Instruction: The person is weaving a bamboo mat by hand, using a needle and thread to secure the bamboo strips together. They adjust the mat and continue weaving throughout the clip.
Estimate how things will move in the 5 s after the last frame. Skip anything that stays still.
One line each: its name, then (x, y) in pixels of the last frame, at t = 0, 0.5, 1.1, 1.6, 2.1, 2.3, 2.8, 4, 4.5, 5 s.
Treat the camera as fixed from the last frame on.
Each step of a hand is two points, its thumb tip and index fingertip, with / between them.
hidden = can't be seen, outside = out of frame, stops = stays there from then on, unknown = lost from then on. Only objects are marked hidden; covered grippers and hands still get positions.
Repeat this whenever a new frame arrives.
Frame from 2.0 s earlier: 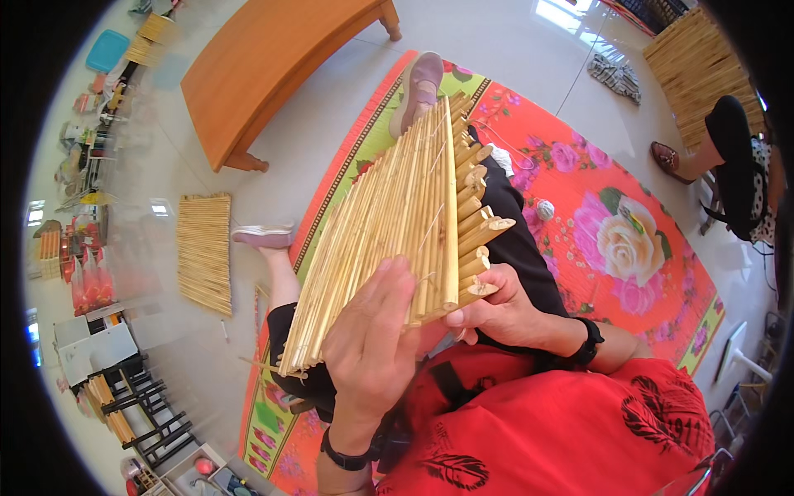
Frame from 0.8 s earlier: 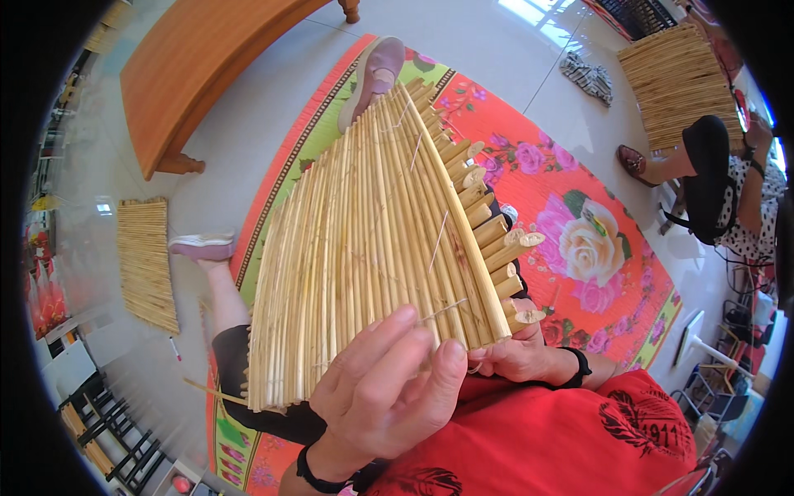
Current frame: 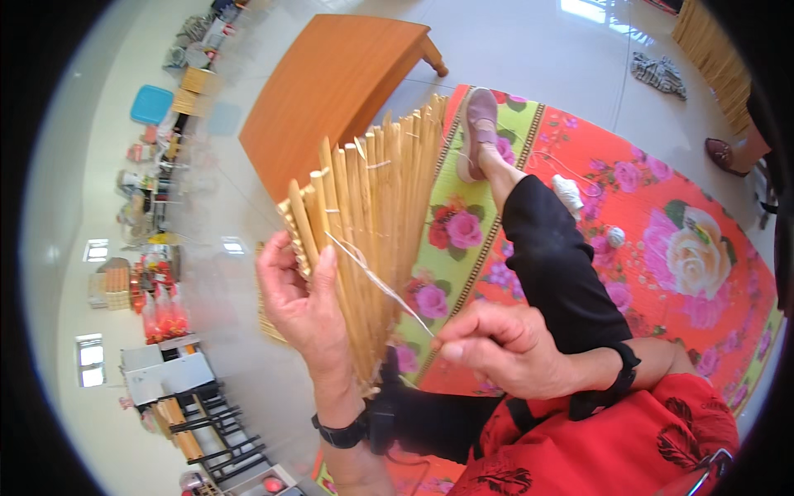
woven bamboo mat: (366, 223) (369, 214) (364, 224) (362, 228) (362, 228) (362, 228) (362, 228) (468, 242) (487, 253) (487, 252)
needle with white thread: (422, 324) (333, 254) (327, 269) (325, 274) (324, 275) (325, 275) (328, 277) (516, 306) (531, 304) (540, 305)
left hand: (328, 248)/(287, 230) (322, 268)/(284, 247) (320, 283)/(286, 256) (319, 287)/(285, 260) unknown
right hand: (448, 350)/(438, 347) (361, 265)/(347, 253) (355, 281)/(341, 268) (351, 284)/(337, 274) (350, 284)/(336, 274) (350, 285)/(338, 274) (354, 285)/(338, 276) (529, 311)/(515, 302) (555, 328)/(546, 319) (558, 326)/(549, 317)

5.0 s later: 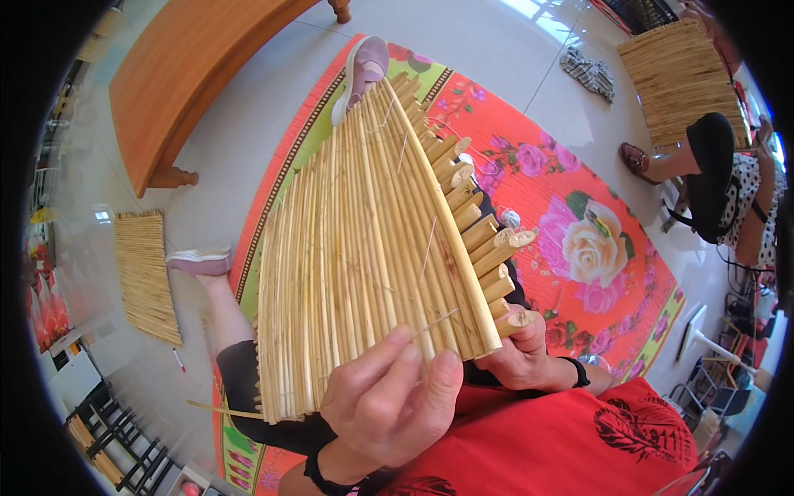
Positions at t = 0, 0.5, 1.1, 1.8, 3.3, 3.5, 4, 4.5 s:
woven bamboo mat: (370, 248) (277, 188) (284, 151) (275, 153) (365, 221) stops
needle with white thread: (440, 319) (432, 350) (248, 217) (238, 218) (424, 280) (434, 281) stops
left hand: (434, 358)/(454, 356) (267, 282)/(214, 262) (231, 235)/(179, 195) (224, 229)/(175, 189) (432, 325)/(435, 304) (450, 320)/(453, 303) (442, 334)/(453, 305) (439, 336)/(452, 307)
right hand: (465, 344)/(454, 335) (470, 349)/(455, 344) (291, 246)/(261, 228) (283, 241)/(251, 225) (456, 308)/(448, 310) (464, 307)/(456, 309) (475, 303)/(463, 294) (470, 299)/(458, 287)

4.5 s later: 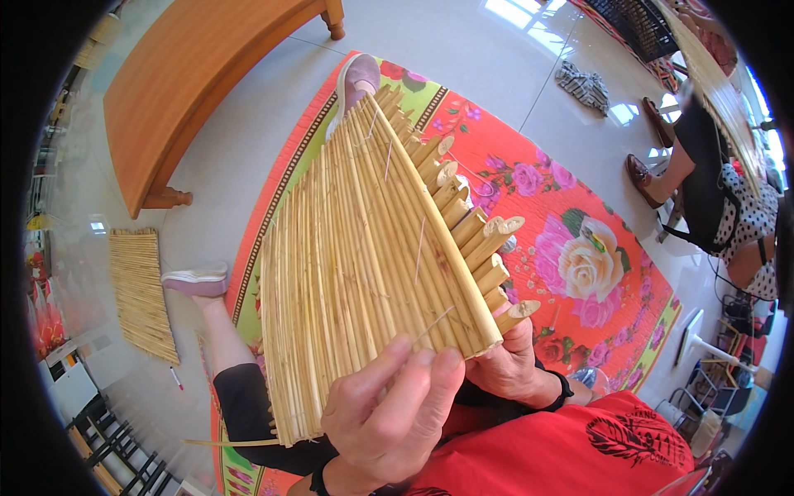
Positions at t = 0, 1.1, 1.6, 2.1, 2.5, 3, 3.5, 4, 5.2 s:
woven bamboo mat: (366, 260) (366, 265) (361, 268) (311, 312) (252, 465) outside outside outside (268, 494)
needle with white thread: (438, 320) (447, 311) (445, 309) (337, 315) (266, 470) (273, 481) (263, 466) (264, 464) (272, 461)
left hand: (440, 374)/(453, 350) (442, 368)/(458, 345) (436, 360)/(453, 338) (349, 381)/(341, 374) (279, 489)/(257, 495) outside outside (283, 495)/outside (277, 491)/outside
right hand: (469, 336)/(457, 326) (468, 328)/(454, 306) (491, 315)/(450, 278) (504, 308)/(518, 247) (316, 484)/(305, 441) (300, 494)/(292, 486) (285, 476)/(296, 474) (301, 483)/(290, 473) (268, 456)/(276, 451)

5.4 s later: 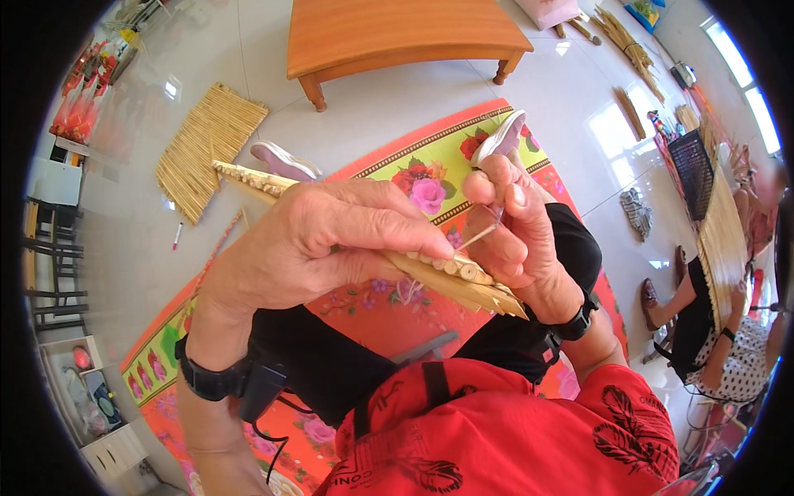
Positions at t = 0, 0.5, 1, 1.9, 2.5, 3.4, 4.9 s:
woven bamboo mat: (397, 258) (412, 244) (417, 246) (373, 297) (364, 291) (361, 291) (367, 241)
needle with white thread: (481, 233) (464, 164) (466, 198) (418, 263) (391, 373) (383, 380) (437, 288)
left hand: (395, 276)/(446, 248) (420, 258)/(469, 236) (414, 263)/(462, 239) (365, 401)/(373, 387) (354, 404)/(366, 386) (350, 404)/(369, 387) (382, 304)/(413, 273)
right hand: (525, 184)/(512, 200) (478, 149)/(482, 150) (470, 157)/(474, 160) (434, 222)/(433, 240) (421, 371)/(411, 367) (420, 366)/(388, 376) (449, 284)/(431, 282)

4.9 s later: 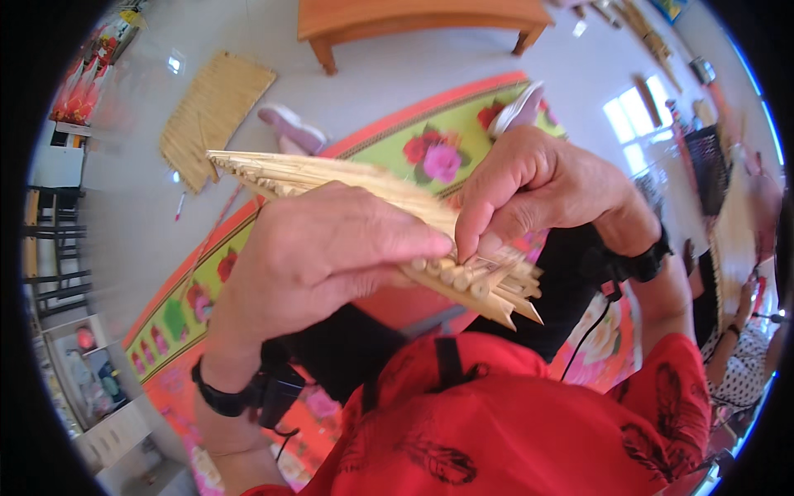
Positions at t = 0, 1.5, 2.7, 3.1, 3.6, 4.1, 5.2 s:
woven bamboo mat: (385, 205) (468, 190) (470, 201) (472, 203) (476, 199) (480, 203) (491, 194)
needle with white thread: (462, 259) hidden hidden hidden hidden hidden (540, 177)
left hand: (399, 276)/(436, 241) (465, 197)/(504, 156) (467, 212)/(498, 172) (473, 213)/(501, 171) (480, 211)/(496, 169) (480, 213)/(497, 166) (468, 185)/(510, 149)
right hand: (475, 255)/(455, 252) (552, 176)/(537, 177) (556, 207)/(532, 196) (541, 196)/(523, 192) (540, 197)/(526, 190) (541, 200)/(525, 195) (550, 189)/(523, 157)

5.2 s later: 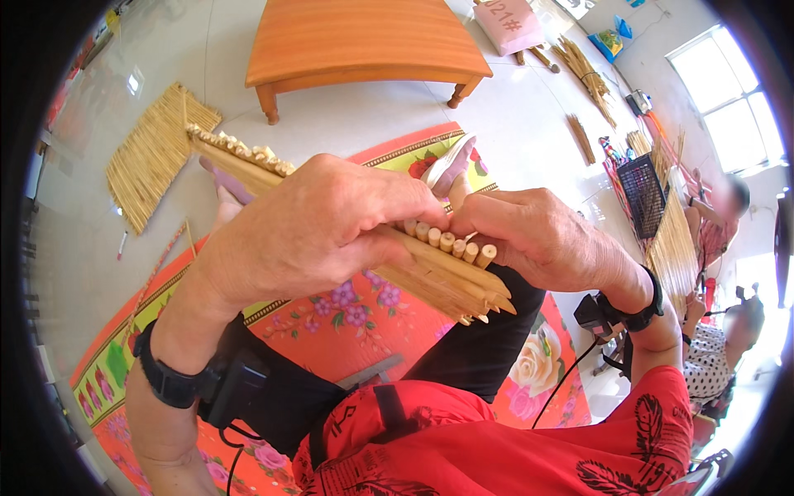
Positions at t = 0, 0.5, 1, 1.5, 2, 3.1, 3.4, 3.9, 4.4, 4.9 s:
woven bamboo mat: (419, 258) (405, 262) (373, 241) (360, 238) (430, 237) (455, 225) (445, 233) (434, 233) (426, 228) (431, 223)
needle with white thread: (466, 238) (417, 245) (365, 252) (423, 258) (467, 262) (438, 283) (441, 276) (437, 275) (435, 274) (430, 273)
left hand: (397, 250)/(437, 215) (386, 266)/(417, 231) (352, 231)/(381, 190) (350, 278)/(355, 227) (437, 292)/(466, 259) (425, 283)/(447, 252) (430, 297)/(454, 272) (426, 294)/(444, 276) (425, 291)/(449, 272) (429, 294)/(453, 274)
right hand: (476, 248)/(450, 220) (452, 303)/(418, 174) (456, 278)/(479, 155) (446, 237)/(451, 211) (489, 257)/(493, 235) (439, 300)/(444, 295) (437, 318)/(448, 303) (434, 314)/(445, 299) (461, 300)/(463, 301) (499, 294)/(488, 301)

